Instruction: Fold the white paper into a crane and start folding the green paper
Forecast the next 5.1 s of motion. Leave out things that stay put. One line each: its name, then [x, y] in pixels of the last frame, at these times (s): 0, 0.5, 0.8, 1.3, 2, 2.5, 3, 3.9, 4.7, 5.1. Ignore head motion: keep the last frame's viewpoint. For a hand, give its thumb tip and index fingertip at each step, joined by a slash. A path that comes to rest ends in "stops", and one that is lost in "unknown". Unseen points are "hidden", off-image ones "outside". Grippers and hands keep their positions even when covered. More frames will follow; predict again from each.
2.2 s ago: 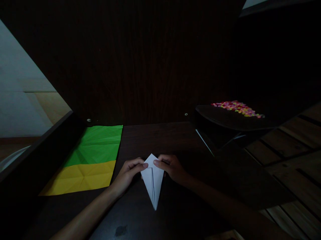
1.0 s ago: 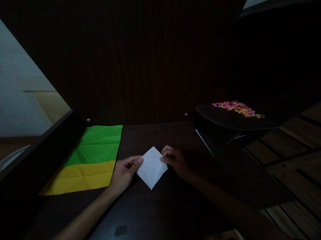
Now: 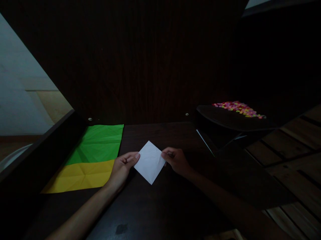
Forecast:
white origami paper: [150, 162] [152, 161] [152, 160] [152, 160] [152, 159] [152, 160] [151, 162] [149, 166] [154, 167] [156, 164]
left hand: [141, 155]/[142, 155] [145, 157]/[144, 155] [144, 157]/[142, 152] [141, 167]/[145, 151] [144, 169]/[144, 149] [143, 168]/[144, 150] [144, 163]/[144, 150] [142, 161]/[142, 153] [146, 161]/[147, 157] [141, 162]/[147, 156]
right hand: [161, 153]/[162, 158] [161, 152]/[162, 156] [161, 152]/[160, 149] [164, 155]/[159, 148] [168, 157]/[160, 148] [165, 156]/[159, 149] [162, 159]/[158, 150] [160, 163]/[155, 154] [161, 153]/[160, 158] [162, 151]/[166, 158]

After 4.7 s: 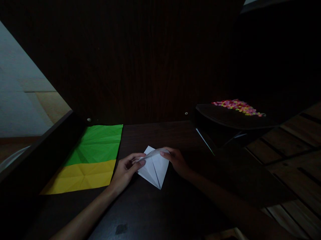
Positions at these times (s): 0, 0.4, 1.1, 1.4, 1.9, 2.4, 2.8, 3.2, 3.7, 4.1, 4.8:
white origami paper: [153, 167] [155, 164] [156, 161] [155, 161] [152, 162] [152, 164] [152, 166] [152, 167] [153, 170] [153, 174] [154, 177]
left hand: [145, 161]/[146, 157] [140, 162]/[147, 156] [145, 163]/[147, 157] [143, 161]/[145, 157] [138, 159]/[141, 166] [142, 159]/[146, 159] [143, 160]/[146, 158] [147, 162]/[147, 160] [149, 164]/[149, 163] [150, 167]/[151, 169] [148, 166]/[147, 172]
right hand: [160, 152]/[159, 157] [162, 150]/[165, 157] [163, 152]/[162, 157] [169, 146]/[163, 154] [165, 151]/[160, 158] [164, 150]/[161, 159] [160, 153]/[162, 161] [158, 158]/[159, 160] [156, 164]/[158, 162] [155, 165]/[158, 166] [155, 166]/[159, 168]

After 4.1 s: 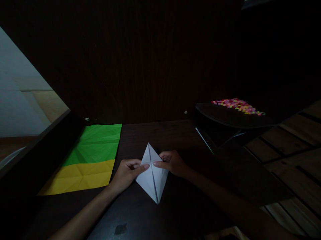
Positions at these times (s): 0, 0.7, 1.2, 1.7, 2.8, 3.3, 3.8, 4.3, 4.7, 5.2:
left hand: [150, 167]/[150, 168] [147, 166]/[147, 172] [147, 165]/[145, 172] [147, 165]/[145, 171] [146, 165]/[143, 173] [146, 167]/[142, 172] [147, 169]/[153, 169] [153, 173]/[153, 170] [153, 184]/[154, 169] [154, 185]/[154, 171]
right hand: [154, 165]/[157, 165] [154, 165]/[158, 167] [153, 166]/[159, 167] [153, 165]/[158, 167] [153, 166]/[160, 167] [153, 166]/[160, 167] [152, 167]/[160, 167] [150, 169]/[161, 166] [152, 177]/[160, 167] [151, 176]/[159, 168]

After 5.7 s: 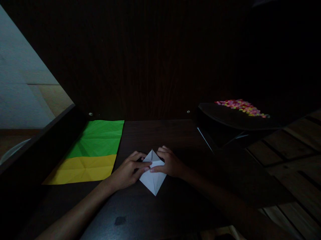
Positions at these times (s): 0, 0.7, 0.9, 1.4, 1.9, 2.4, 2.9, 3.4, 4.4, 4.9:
left hand: [148, 170]/[156, 165] [150, 171]/[152, 165] [153, 179]/[151, 166] [157, 189]/[151, 166] [157, 193]/[151, 163] [156, 191]/[153, 158] [153, 184]/[156, 158] [154, 181]/[158, 159] [152, 186]/[161, 169] [153, 186]/[161, 165]
right hand: [150, 172]/[156, 164] [150, 173]/[156, 163] [150, 174]/[155, 163] [150, 174]/[155, 163] [153, 173]/[155, 157] [156, 158]/[156, 152] [158, 154]/[159, 154] [159, 154]/[160, 155] [160, 153]/[162, 155] [159, 153]/[156, 153]

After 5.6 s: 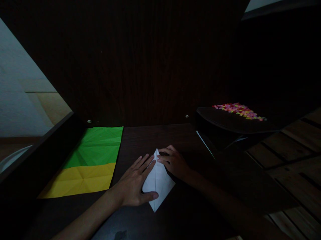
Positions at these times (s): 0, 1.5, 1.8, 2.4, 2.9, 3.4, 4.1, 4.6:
white origami paper: [157, 179] [157, 179] [158, 179] [158, 180] [158, 179] [152, 171] [148, 164] [149, 163]
right hand: [158, 160]/[154, 158] [158, 159]/[154, 153] [159, 159]/[153, 155] [159, 159]/[153, 154] [160, 158]/[154, 150] [166, 154]/[162, 150] [156, 165]/[151, 154] [155, 169]/[148, 156]

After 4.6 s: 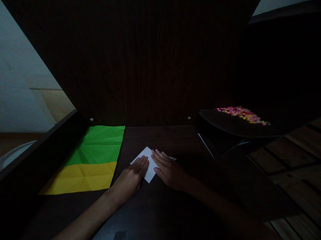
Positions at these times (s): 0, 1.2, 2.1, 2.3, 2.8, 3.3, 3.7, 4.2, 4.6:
white origami paper: [150, 164] [149, 164] [149, 163] [150, 164] [154, 168] [152, 151] [147, 156] [155, 169] [155, 174]
left hand: [138, 174]/[154, 162] [153, 181]/[149, 161] [150, 184]/[147, 160] [149, 181]/[150, 159] [141, 176]/[153, 158] [141, 164]/[145, 161] [144, 162]/[144, 155] [147, 168]/[148, 164] [150, 171]/[151, 171]
right hand: [156, 170]/[150, 156] [155, 181]/[150, 158] [159, 167]/[152, 161] [160, 165]/[153, 161] [163, 163]/[155, 158] [166, 159]/[168, 141] [160, 160]/[159, 148] [161, 162]/[158, 159] [160, 167]/[158, 165]

